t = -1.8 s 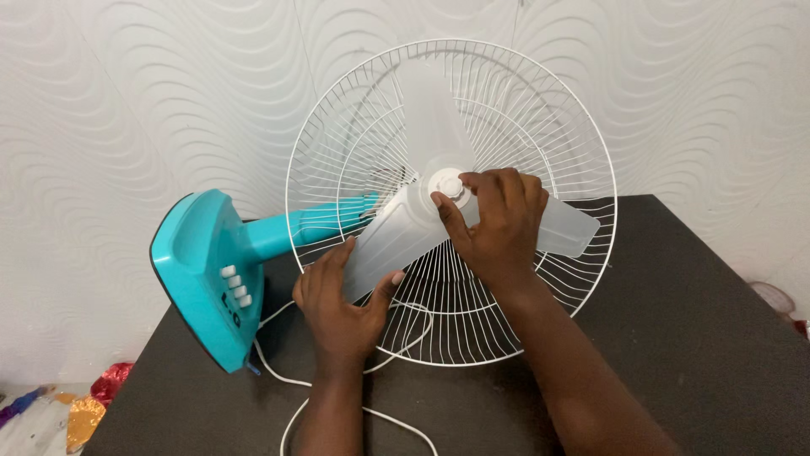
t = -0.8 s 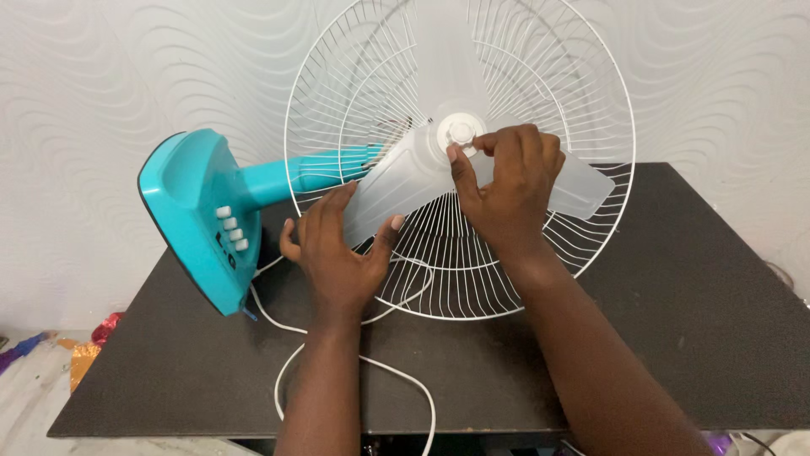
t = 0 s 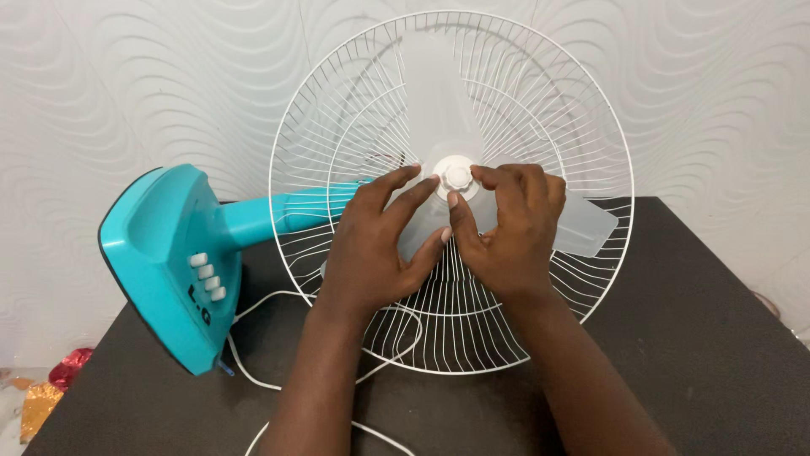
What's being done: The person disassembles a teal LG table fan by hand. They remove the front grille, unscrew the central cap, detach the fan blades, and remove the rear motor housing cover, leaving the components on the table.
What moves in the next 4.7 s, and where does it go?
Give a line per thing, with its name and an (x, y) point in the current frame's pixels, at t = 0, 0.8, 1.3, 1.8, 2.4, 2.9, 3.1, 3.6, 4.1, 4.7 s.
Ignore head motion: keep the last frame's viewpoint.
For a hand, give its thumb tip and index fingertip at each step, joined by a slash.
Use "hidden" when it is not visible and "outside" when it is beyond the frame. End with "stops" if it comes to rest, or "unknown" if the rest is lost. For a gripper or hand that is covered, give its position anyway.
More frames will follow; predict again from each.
white round blade cap: (457, 177) (460, 176) (458, 179) (452, 182) (446, 185) stops
translucent three-blade fan propeller: (454, 181) (457, 180) (455, 183) (449, 190) (444, 197) stops
left hand: (445, 237)/(432, 182) (452, 243)/(436, 176) (451, 247)/(436, 179) (446, 249)/(433, 185) (439, 241)/(423, 183) (434, 244)/(422, 176) stops
right hand: (451, 199)/(475, 175) (454, 197)/(481, 181) (448, 199)/(476, 175) (445, 205)/(473, 170) (437, 213)/(456, 168) (439, 218)/(459, 177) stops

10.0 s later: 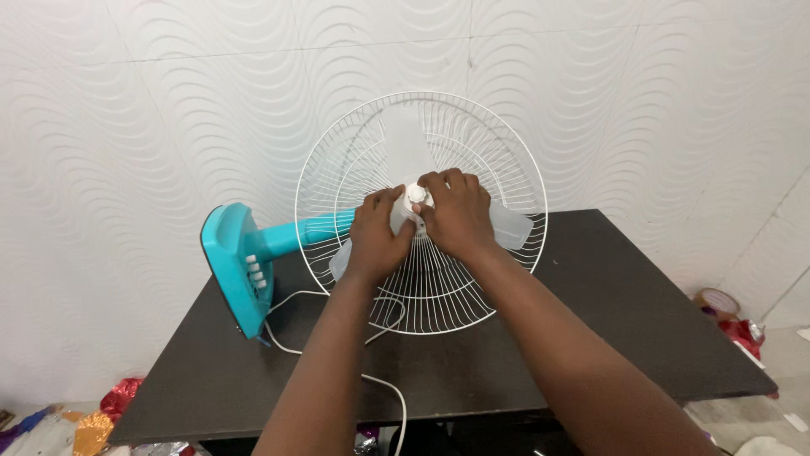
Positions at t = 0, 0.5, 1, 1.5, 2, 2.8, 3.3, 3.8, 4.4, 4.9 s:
white round blade cap: (416, 196) (417, 190) (429, 185) (462, 181) (516, 175) (602, 243) (620, 291) (618, 295) stops
left hand: (411, 219)/(401, 186) (403, 189)/(400, 189) (412, 178)/(413, 180) (448, 175)/(443, 175) (504, 180)/(480, 169) (572, 244)/(572, 228) (590, 293)/(592, 276) (591, 294)/(589, 282) stops
right hand: (416, 206)/(423, 181) (418, 200)/(425, 182) (425, 202)/(435, 176) (458, 173)/(463, 170) (512, 181)/(513, 171) (604, 235)/(599, 233) (624, 272)/(625, 272) (625, 277)/(624, 278) stops

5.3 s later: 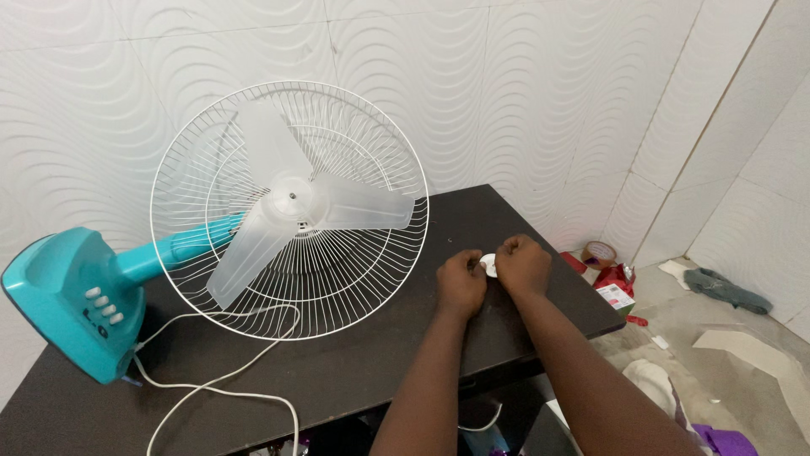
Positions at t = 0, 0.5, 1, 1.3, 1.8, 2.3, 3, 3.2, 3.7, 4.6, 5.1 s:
left hand: (482, 266)/(477, 255) (473, 260)/(472, 251) (468, 254)/(468, 242) (402, 223)/(402, 211) (285, 204)/(272, 189) (283, 206)/(257, 202) (273, 200)/(251, 201) stops
right hand: (505, 248)/(507, 246) (509, 245)/(509, 243) (497, 234)/(502, 231) (470, 214)/(475, 216) (341, 195)/(357, 178) (299, 197)/(334, 170) (295, 192)/(343, 197) (296, 194)/(347, 200) (299, 195)/(350, 203) (298, 195)/(346, 209) (301, 193)/(349, 213)

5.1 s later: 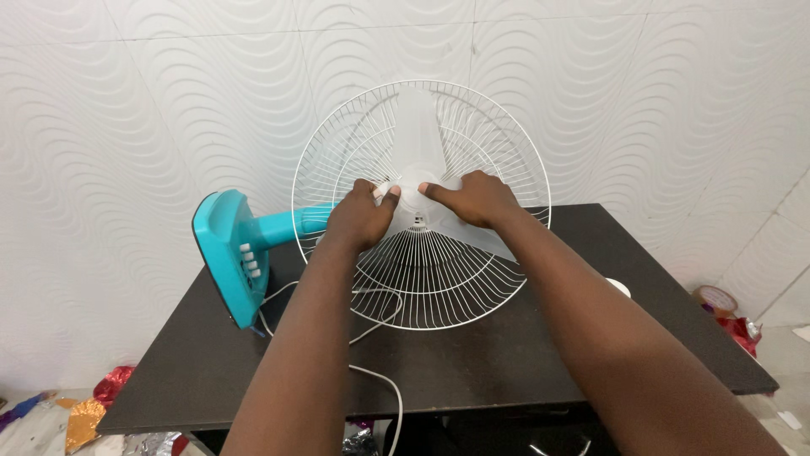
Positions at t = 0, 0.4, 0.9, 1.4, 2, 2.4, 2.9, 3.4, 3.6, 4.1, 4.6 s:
translucent three-blade fan propeller: (418, 191) (419, 192) (418, 193) (419, 192) (418, 192) (418, 192) (429, 177) (480, 173) (510, 172) (577, 190) (610, 219)
left hand: (396, 190)/(368, 190) (395, 192)/(368, 192) (394, 192)/(368, 195) (394, 192)/(368, 193) (395, 190)/(367, 193) (385, 189)/(365, 196) (387, 169)/(375, 184) (437, 165)/(424, 181) (466, 165)/(449, 181) (530, 182)/(513, 197) (568, 213)/(549, 226)
right hand: (422, 190)/(461, 215) (428, 189)/(461, 220) (430, 187)/(460, 216) (435, 178)/(461, 213) (437, 177)/(461, 215) (437, 176)/(464, 212) (453, 156)/(479, 198) (516, 148)/(529, 189) (546, 149)/(550, 183) (613, 168)/(615, 202) (648, 200)/(651, 229)

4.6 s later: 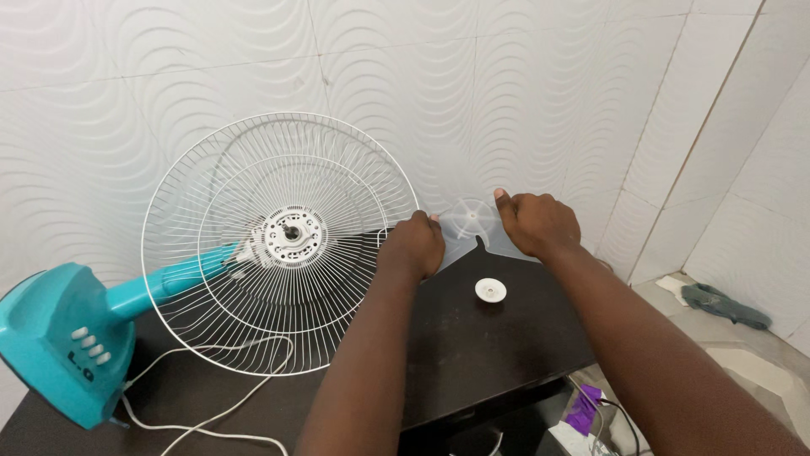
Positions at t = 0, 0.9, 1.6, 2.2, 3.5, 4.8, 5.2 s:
translucent three-blade fan propeller: (468, 215) (487, 254) (480, 258) (478, 260) stops
left hand: (433, 216)/(424, 230) (457, 256)/(446, 272) (465, 263)/(442, 267) (469, 270)/(441, 266) (481, 275)/(479, 251) (290, 274)/(289, 257) (284, 274)/(275, 254)
right hand: (498, 193)/(511, 217) (506, 233)/(529, 255) (502, 236)/(517, 244) (498, 244)/(518, 256) (512, 236)/(514, 236) (314, 233)/(322, 230) (299, 240)/(305, 232)

